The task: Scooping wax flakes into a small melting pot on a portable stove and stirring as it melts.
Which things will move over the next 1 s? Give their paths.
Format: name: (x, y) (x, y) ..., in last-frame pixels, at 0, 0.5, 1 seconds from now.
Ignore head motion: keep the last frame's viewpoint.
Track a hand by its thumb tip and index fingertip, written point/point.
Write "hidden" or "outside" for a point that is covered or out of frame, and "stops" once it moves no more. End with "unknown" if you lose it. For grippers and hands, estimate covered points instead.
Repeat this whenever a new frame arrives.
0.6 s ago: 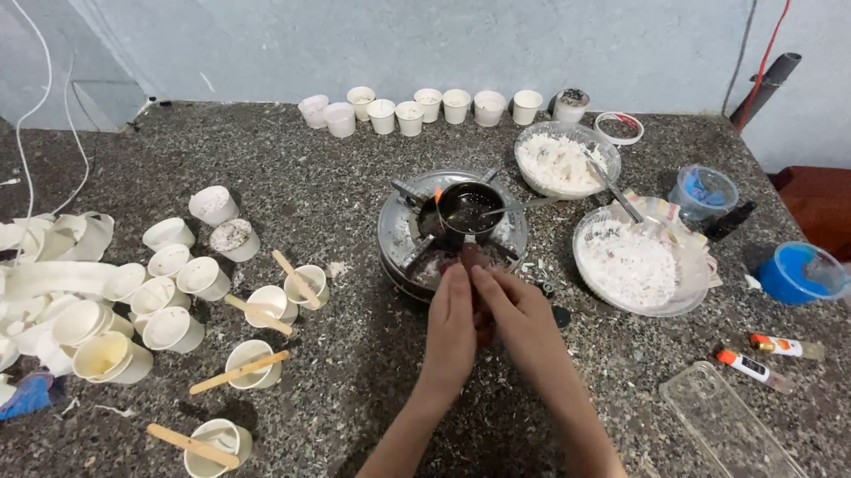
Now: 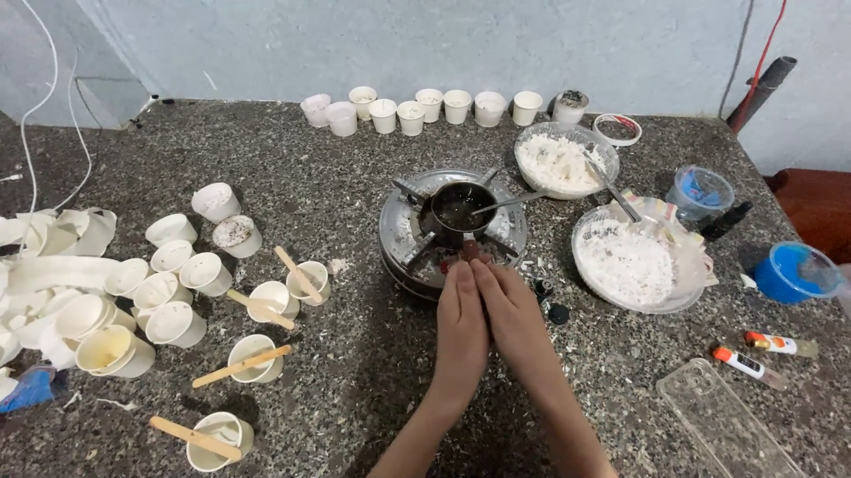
small black melting pot with a brown handle: (463, 211) (458, 208) (430, 221)
left hand: (470, 268)/(479, 252) (463, 274)/(474, 254) (437, 344)/(451, 312)
right hand: (468, 272)/(455, 287) (470, 264)/(457, 280) (444, 273)/(439, 301)

